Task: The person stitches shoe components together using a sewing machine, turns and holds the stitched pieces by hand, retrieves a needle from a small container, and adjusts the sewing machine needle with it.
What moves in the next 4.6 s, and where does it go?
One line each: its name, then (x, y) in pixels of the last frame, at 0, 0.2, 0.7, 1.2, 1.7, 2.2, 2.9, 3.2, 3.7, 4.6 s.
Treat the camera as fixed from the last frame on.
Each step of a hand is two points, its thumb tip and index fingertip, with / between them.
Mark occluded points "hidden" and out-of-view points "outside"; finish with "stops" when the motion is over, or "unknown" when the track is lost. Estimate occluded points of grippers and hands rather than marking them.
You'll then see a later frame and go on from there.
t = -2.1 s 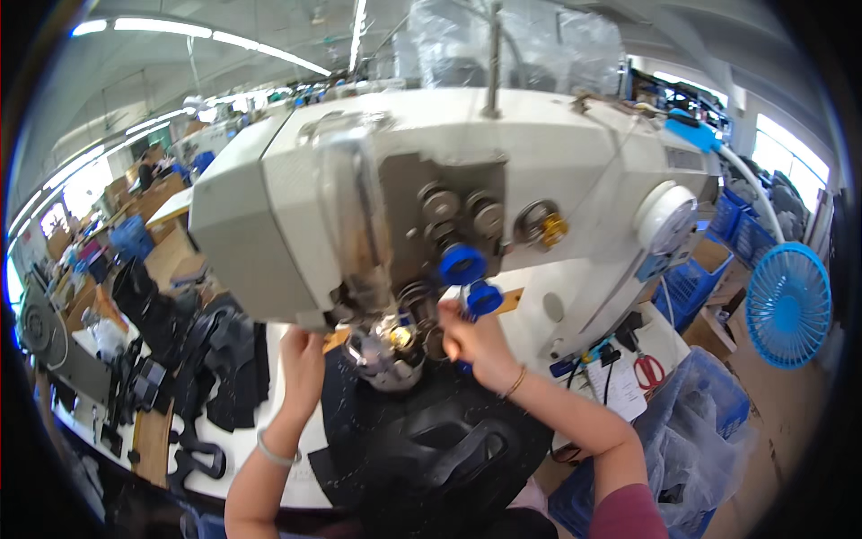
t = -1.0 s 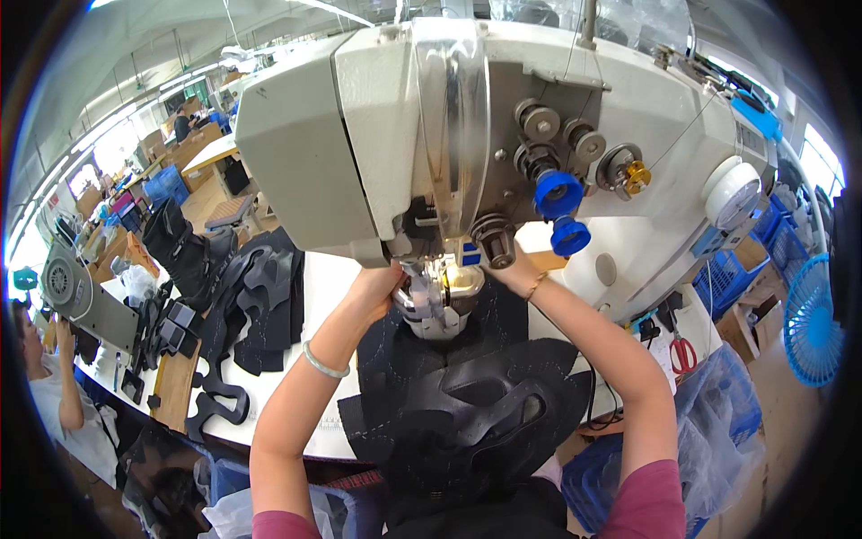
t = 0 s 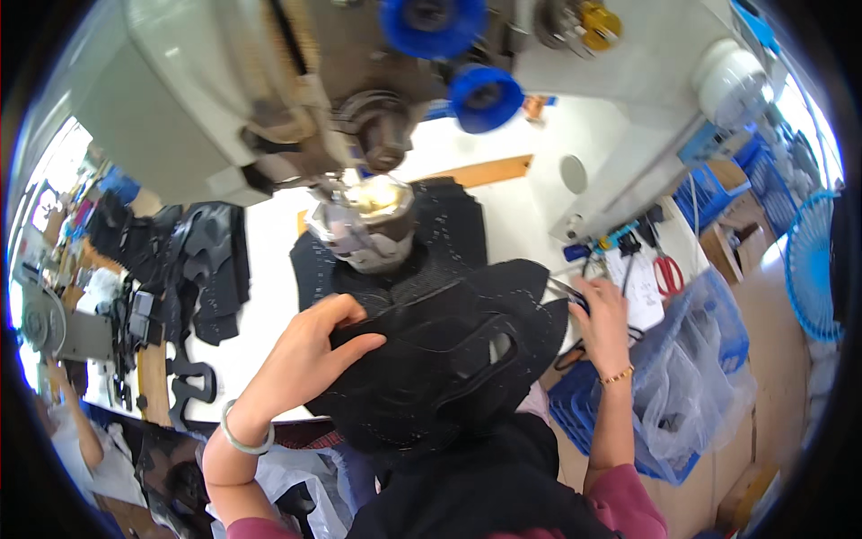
black shoe upper with mesh panels: (444, 353) (423, 347) (407, 300) (404, 317) (403, 316) (409, 317) (411, 312) (416, 318) stops
left hand: (381, 346)/(356, 326) (376, 307)/(370, 304) (329, 259)/(332, 268) (332, 218)/(331, 235) (332, 221)/(326, 245) (341, 227)/(336, 248) (345, 238)/(336, 260) stops
right hand: (573, 309)/(581, 281) (520, 350)/(541, 284) (456, 274)/(395, 240) (456, 221)/(414, 194) (429, 139)/(416, 185) (421, 177)/(427, 184) (462, 210)/(456, 191) (456, 256)/(407, 224) (420, 259)/(404, 228) (433, 249)/(412, 230)

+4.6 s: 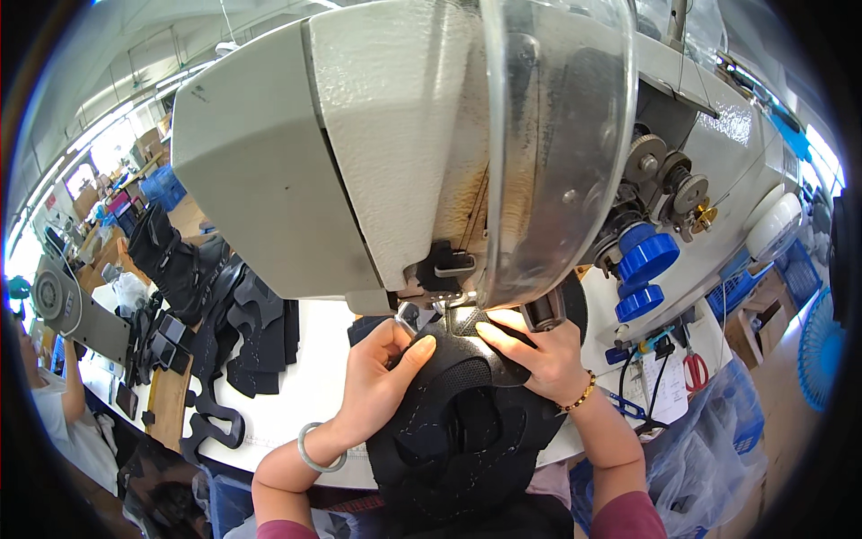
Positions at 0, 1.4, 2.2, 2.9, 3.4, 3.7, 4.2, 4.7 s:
left hand: (430, 342)/(415, 360) (437, 366)/(437, 340) (445, 370)/(443, 346) (443, 356)/(439, 330) (451, 388)/(468, 346) (434, 384)/(453, 343) (432, 369)/(456, 341) (413, 366)/(447, 335)
right hand: (504, 354)/(491, 338) (515, 369)/(538, 362) (503, 348)/(508, 336) (504, 339)/(501, 316) (487, 350)/(499, 346) (474, 405)/(469, 368) (562, 353)/(567, 332) (535, 368)/(540, 360)

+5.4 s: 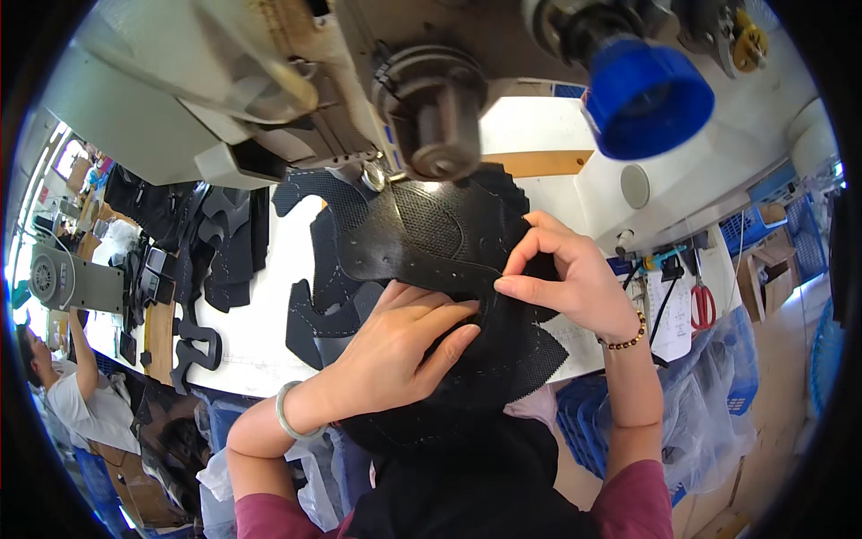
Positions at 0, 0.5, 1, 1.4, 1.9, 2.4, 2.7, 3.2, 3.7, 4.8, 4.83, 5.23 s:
black shoe upper with mesh panels: (438, 296) (446, 300) (434, 306) (429, 313) (420, 314) (415, 303) (413, 299) (398, 296) (403, 316) (391, 305) stops
left hand: (472, 339)/(468, 318) (480, 324)/(477, 321) (471, 335)/(429, 342) (366, 265)/(359, 300) (357, 256)/(352, 296) (352, 238)/(346, 280) (348, 218)/(344, 261) (348, 197)/(350, 202) (386, 277)/(394, 238) (374, 271)/(377, 212) (373, 269)/(377, 211) (364, 251)/(371, 226)
right hand: (508, 293)/(520, 281) (498, 296)/(507, 272) (493, 297)/(478, 273) (503, 299)/(489, 268) (491, 310)/(477, 277) (486, 294)/(472, 263) (482, 287)/(468, 229) (463, 269)/(457, 217) (431, 281)/(429, 257) (395, 247)/(391, 240) (394, 245)/(389, 239) (397, 231)/(393, 239)

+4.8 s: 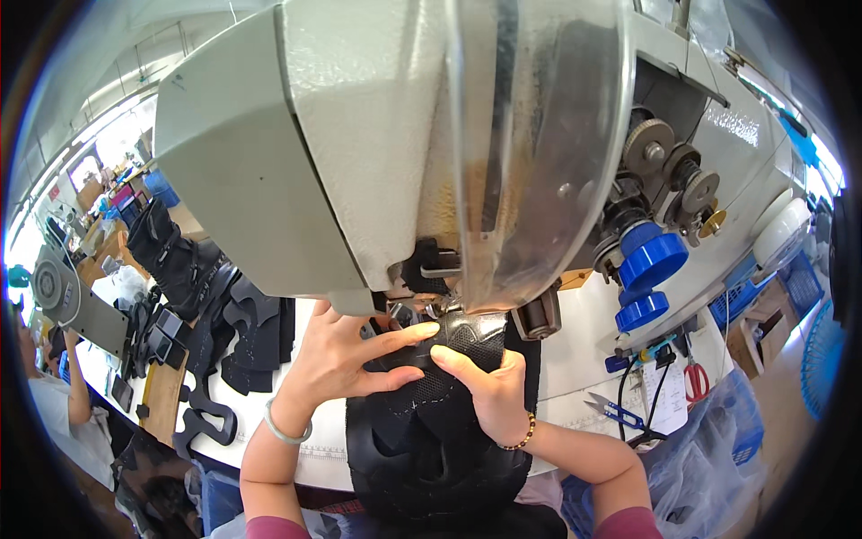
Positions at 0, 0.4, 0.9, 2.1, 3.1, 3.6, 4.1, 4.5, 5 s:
black shoe upper with mesh panels: (438, 404) (435, 404) (432, 397) (440, 397) (435, 398) (442, 396) (441, 398) (441, 397) (438, 386)
left hand: (421, 374)/(432, 328) (414, 360)/(425, 340) (413, 351)/(426, 330) (419, 369)/(431, 331) (398, 371)/(419, 338) (419, 376)/(428, 341) (418, 393)/(428, 343) (395, 365)/(421, 344) (399, 363)/(425, 336)
right hand: (442, 356)/(436, 350) (445, 345)/(438, 350) (449, 366)/(441, 364) (477, 344)/(472, 363) (432, 397)/(431, 418) (457, 386)/(448, 390) (464, 373)/(458, 366) (427, 378)/(423, 387) (436, 372)/(434, 390)

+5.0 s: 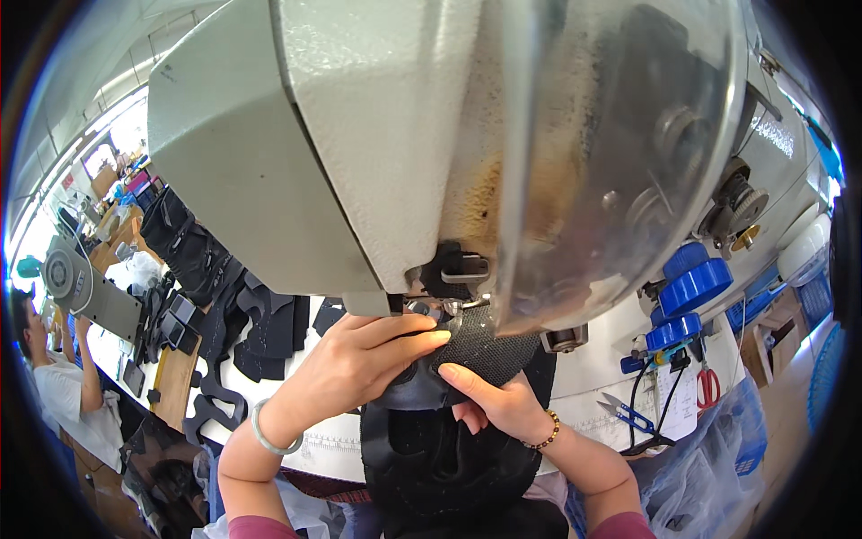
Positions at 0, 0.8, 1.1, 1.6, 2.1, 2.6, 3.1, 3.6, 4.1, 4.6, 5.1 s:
black shoe upper with mesh panels: (451, 384) (414, 395) (415, 397) (424, 406) (435, 403) (463, 407) (453, 403) (403, 402) (451, 414) stops
left hand: (413, 359)/(441, 333) (412, 352)/(428, 333) (415, 353)/(432, 335) (425, 358)/(444, 328) (446, 360)/(452, 332) (449, 365)/(448, 345) (343, 345)/(338, 321) (285, 319)/(279, 310) (403, 363)/(433, 338) (422, 364)/(444, 348) (430, 373)/(450, 356)
right hand: (450, 369)/(447, 387) (437, 390)/(418, 433) (444, 393)/(428, 428) (459, 378)/(439, 414) (488, 346)/(461, 368) (493, 337)/(484, 324) (521, 347)/(513, 332) (451, 512)/(423, 476) (520, 367)/(491, 368) (500, 347)/(482, 349) (496, 347)/(488, 329)

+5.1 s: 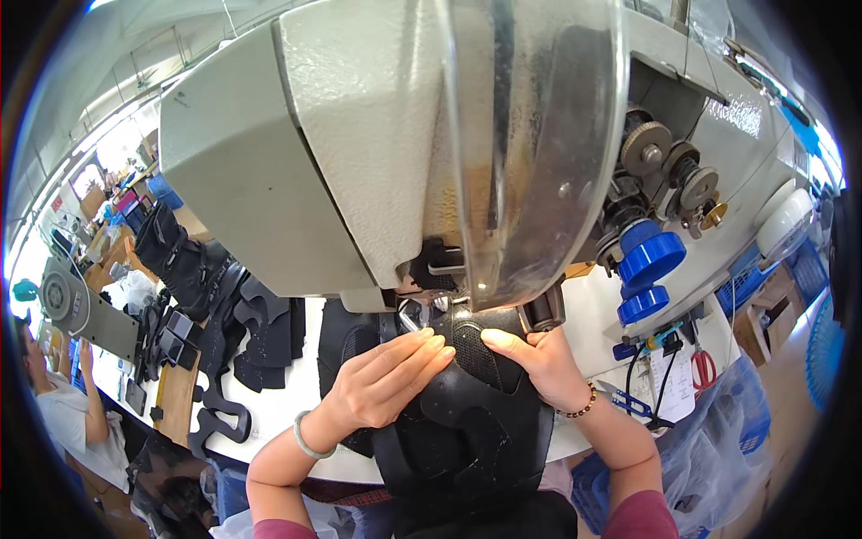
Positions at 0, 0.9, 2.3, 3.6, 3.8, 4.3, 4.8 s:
left hand: (426, 368)/(444, 350) (432, 368)/(451, 356) (415, 353)/(441, 329) (414, 378)/(416, 341) (462, 417)/(474, 375) (440, 399)/(466, 361) (434, 394)/(464, 359)
right hand: (488, 340)/(479, 323) (531, 335)/(554, 351) (517, 327)/(515, 326) (498, 338)/(493, 353) (492, 334)/(492, 360) (490, 358)/(488, 369) (523, 304)/(508, 309)

